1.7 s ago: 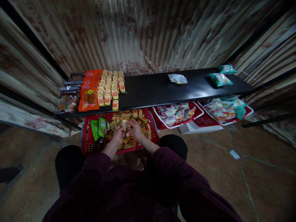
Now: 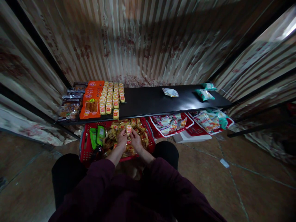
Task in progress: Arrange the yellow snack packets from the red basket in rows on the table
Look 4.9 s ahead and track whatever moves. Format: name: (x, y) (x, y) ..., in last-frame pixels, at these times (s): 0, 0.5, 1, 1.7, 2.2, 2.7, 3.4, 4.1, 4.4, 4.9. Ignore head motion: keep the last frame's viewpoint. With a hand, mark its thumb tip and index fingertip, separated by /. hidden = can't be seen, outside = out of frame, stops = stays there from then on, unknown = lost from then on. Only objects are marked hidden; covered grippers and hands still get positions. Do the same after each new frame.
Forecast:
yellow snack packet with red label: (129, 129) (129, 125) (128, 122) (128, 116) (128, 112) (127, 111) (127, 107) (126, 104) (125, 102) (124, 102)
left hand: (129, 134)/(128, 128) (129, 132)/(128, 124) (128, 127)/(129, 120) (130, 119)/(130, 115) (129, 116)/(129, 111) unknown
right hand: (130, 134)/(128, 129) (130, 130)/(129, 125) (130, 126)/(128, 122) (130, 120)/(128, 116) (130, 116)/(128, 112) (130, 115)/(128, 112) (129, 111)/(126, 108) (128, 107)/(125, 104) stops

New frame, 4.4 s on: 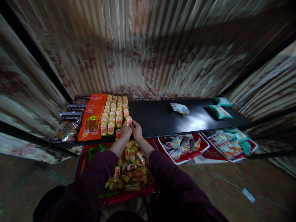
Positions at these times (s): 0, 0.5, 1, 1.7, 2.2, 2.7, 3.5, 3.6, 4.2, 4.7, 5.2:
right hand: (131, 125)/(128, 121) (131, 124)/(129, 119) (129, 124)/(129, 119) (129, 124)/(129, 118) (129, 124)/(130, 119) (130, 125)/(130, 120) (131, 128)/(131, 123) (130, 130)/(129, 125) (126, 141)/(125, 136) (122, 140)/(120, 135) (122, 138)/(122, 130)

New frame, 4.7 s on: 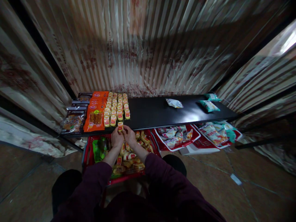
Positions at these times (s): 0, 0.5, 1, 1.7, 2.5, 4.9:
yellow snack packet with red label: (120, 127) (122, 123) (121, 121) stops
left hand: (120, 132)/(119, 127) (119, 130)/(120, 124) (119, 128)/(120, 122) (119, 128)/(121, 122) (119, 129)/(120, 123) (123, 165)/(125, 163)
right hand: (124, 131)/(121, 126) (124, 129)/(123, 122) (124, 127)/(123, 119) (124, 126)/(122, 119) (126, 127)/(122, 120) (129, 165)/(127, 163)

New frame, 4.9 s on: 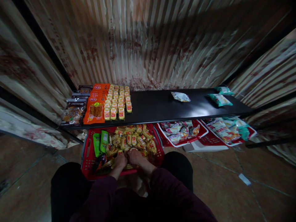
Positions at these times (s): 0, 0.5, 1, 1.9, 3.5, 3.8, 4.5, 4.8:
yellow snack packet with red label: hidden hidden hidden (120, 144) (124, 142) (124, 142) (126, 142) (128, 141)
left hand: (124, 159)/(126, 158) (124, 154)/(126, 155) (122, 151)/(121, 144) (120, 146)/(119, 141) (122, 146)/(121, 140) (123, 147)/(122, 140) (126, 150)/(125, 139) (129, 147)/(127, 137)
right hand: (130, 159)/(128, 157) (123, 152)/(123, 151) (126, 149)/(124, 145) (127, 144)/(122, 140) (125, 144)/(125, 137) (125, 144)/(126, 139) (126, 148)/(125, 141) (128, 147)/(128, 139)

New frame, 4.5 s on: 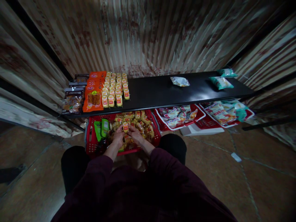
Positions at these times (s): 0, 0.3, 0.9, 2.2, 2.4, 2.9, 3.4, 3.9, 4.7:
yellow snack packet with red label: (125, 127) (127, 125) (128, 117) (129, 101) (129, 100) (128, 97) stops
left hand: (126, 134)/(124, 124) (128, 131)/(126, 122) (129, 122)/(128, 114) (129, 107)/(130, 101) (130, 106)/(130, 101) (129, 103)/(129, 98) (129, 103)/(126, 97) (130, 104)/(126, 100) (129, 101)/(126, 100)
right hand: (125, 132)/(125, 126) (127, 131)/(127, 124) (130, 124)/(129, 115) (131, 107)/(130, 100) (131, 107)/(130, 100) (130, 104)/(129, 98) (131, 104)/(129, 98) (132, 105)/(130, 99) (131, 96)/(130, 95)

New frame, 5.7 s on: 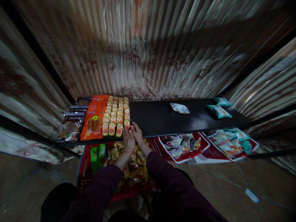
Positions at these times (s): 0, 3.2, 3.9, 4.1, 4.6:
yellow snack packet with red label: hidden (123, 160) (123, 163) (124, 166) (122, 169)
left hand: (130, 131)/(126, 127) (122, 165)/(122, 159) (124, 168)/(125, 164) (123, 169)/(124, 163) (120, 168)/(119, 165)
right hand: (131, 126)/(132, 122) (126, 157)/(125, 156) (126, 157)/(126, 157) (127, 158)/(127, 159) (127, 164)/(129, 165)

